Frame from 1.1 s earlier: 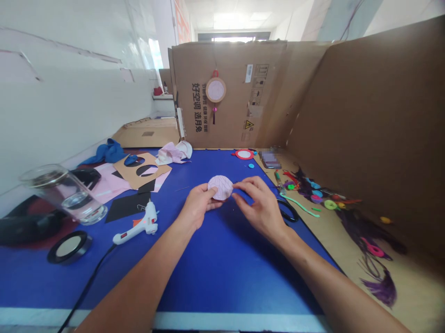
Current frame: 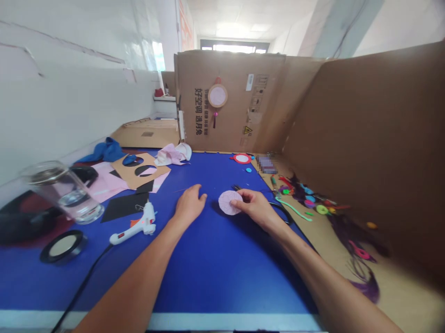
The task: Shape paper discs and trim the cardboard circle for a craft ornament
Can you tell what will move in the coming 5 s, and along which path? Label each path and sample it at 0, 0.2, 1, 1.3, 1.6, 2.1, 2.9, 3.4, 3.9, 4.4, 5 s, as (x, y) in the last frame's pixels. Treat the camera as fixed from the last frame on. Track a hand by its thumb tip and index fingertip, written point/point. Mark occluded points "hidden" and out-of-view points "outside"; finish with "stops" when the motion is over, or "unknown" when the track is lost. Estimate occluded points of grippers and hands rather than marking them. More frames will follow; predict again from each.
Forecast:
left hand: (208, 197)/(205, 188) (208, 193)/(204, 185) (230, 197)/(227, 200) (229, 196)/(226, 200) (226, 193)/(224, 199) (229, 197)/(226, 202) (226, 193)/(222, 199) (225, 192)/(221, 198) (226, 193)/(223, 198) (227, 192)/(222, 199) (230, 198)/(225, 202)
right hand: (231, 202)/(233, 200) (231, 201)/(234, 200) (232, 201)/(233, 199) (232, 201)/(234, 200) (231, 202)/(233, 200) (231, 202)/(232, 200) (234, 199)/(235, 196) (233, 202)/(234, 195) (236, 196)/(236, 191) stops

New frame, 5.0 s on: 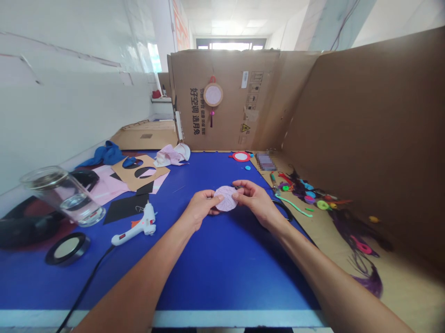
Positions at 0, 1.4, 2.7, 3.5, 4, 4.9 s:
pink paper disc: (226, 198) (229, 206) (228, 203) (227, 205) (230, 206) (225, 197)
right hand: (232, 196)/(233, 185) (231, 194)/(234, 196) (229, 193)/(235, 197) (229, 194)/(231, 197) (229, 193)/(232, 200) (226, 198)/(231, 202)

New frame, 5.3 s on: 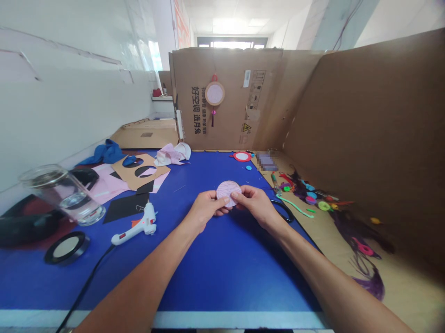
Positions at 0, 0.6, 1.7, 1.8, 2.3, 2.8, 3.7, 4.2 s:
brown cardboard circle: hidden hidden (210, 187) (210, 187) (216, 191) (227, 204) (223, 202) (224, 203)
black-handled scissors: (282, 210) (282, 210) (250, 194) (248, 193) (261, 200) (277, 202) stops
left hand: (231, 199)/(230, 199) (224, 192)/(223, 200) (208, 186)/(203, 188) (209, 186)/(204, 189) (215, 189)/(209, 192) (231, 198)/(223, 201) (225, 196)/(221, 199) (226, 196)/(221, 196)
right hand: (230, 193)/(236, 199) (235, 191)/(239, 196) (254, 191)/(252, 185) (251, 196)/(251, 190) (261, 192)/(262, 188) (227, 197)/(227, 188) (228, 199)/(228, 196) (228, 198)/(231, 198)

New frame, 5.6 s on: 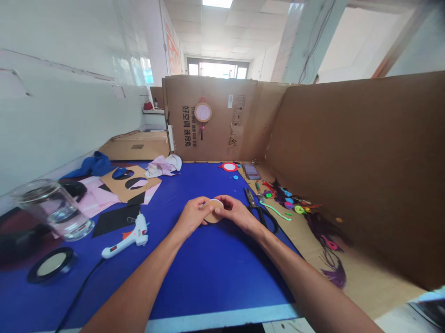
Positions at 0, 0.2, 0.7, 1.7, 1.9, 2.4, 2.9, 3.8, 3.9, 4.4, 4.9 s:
left hand: (215, 207)/(214, 205) (217, 208)/(215, 206) (216, 205)/(213, 211) (217, 209)/(214, 214) (217, 209)/(214, 215) (214, 208)/(213, 215) (216, 203)/(213, 199) (219, 209)/(216, 211) (219, 210)/(216, 212) (216, 206)/(213, 210) (215, 204)/(212, 206)
right hand: (214, 210)/(212, 202) (215, 209)/(215, 207) (217, 205)/(219, 205) (218, 205)/(220, 206) (217, 206)/(218, 206) (218, 206)/(221, 208) stops

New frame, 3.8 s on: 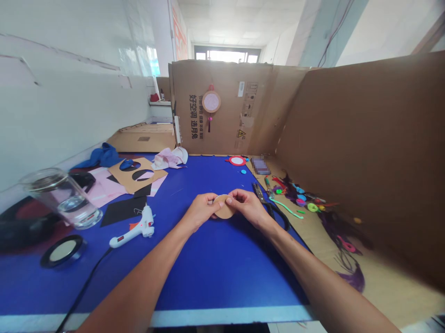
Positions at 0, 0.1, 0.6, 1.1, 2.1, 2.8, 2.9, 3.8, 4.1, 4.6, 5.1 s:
brown cardboard circle: (224, 207) (224, 208) (221, 204) (221, 202) hidden hidden hidden hidden (230, 197) (233, 186) (233, 188)
pink paper disc: hidden hidden hidden hidden (218, 198) (222, 199) (223, 199) (219, 199) (218, 197) (208, 191) (209, 190)
left hand: (228, 203)/(224, 205) (228, 204)/(224, 206) (225, 200)/(220, 204) (223, 198)/(220, 200) (213, 192)/(220, 198) (222, 196)/(221, 200) (222, 196)/(219, 200) (219, 195)/(218, 199) (217, 193)/(218, 197) (209, 188)/(210, 192) (210, 187)/(211, 191)
right hand: (226, 200)/(228, 201) (226, 201)/(228, 203) (225, 199)/(228, 200) (224, 202)/(229, 203) (230, 202)/(222, 202) (225, 198)/(227, 201) (225, 198)/(228, 202) (223, 200)/(227, 202) (224, 200)/(226, 201) (235, 188)/(237, 191) (234, 189)/(236, 192)

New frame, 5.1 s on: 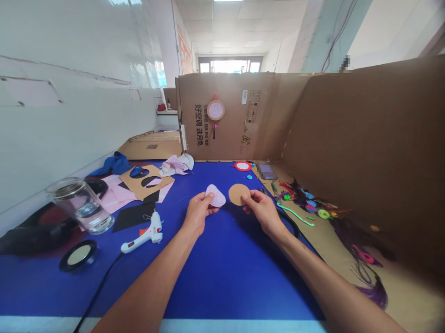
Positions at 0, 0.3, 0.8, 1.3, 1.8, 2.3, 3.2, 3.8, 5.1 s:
brown cardboard circle: (239, 194) (236, 200) (234, 202) hidden hidden hidden hidden hidden hidden
pink paper disc: (216, 196) (226, 203) (223, 204) (225, 205) (226, 206) (228, 208) (230, 205) (231, 205) (228, 207)
left hand: (216, 193)/(217, 196) (227, 200)/(227, 202) (223, 201)/(222, 199) (225, 201)/(223, 204) (226, 202)/(222, 206) (228, 203)/(226, 209) (231, 207)/(229, 209) (231, 207)/(229, 211) (229, 203)/(227, 208)
right hand: (241, 195)/(242, 198) (234, 201)/(237, 203) (234, 203)/(234, 204) (234, 203)/(232, 206) (235, 199)/(231, 203) (230, 208)/(233, 209) (232, 205)/(236, 209) (231, 205)/(237, 209) (230, 207)/(233, 211)

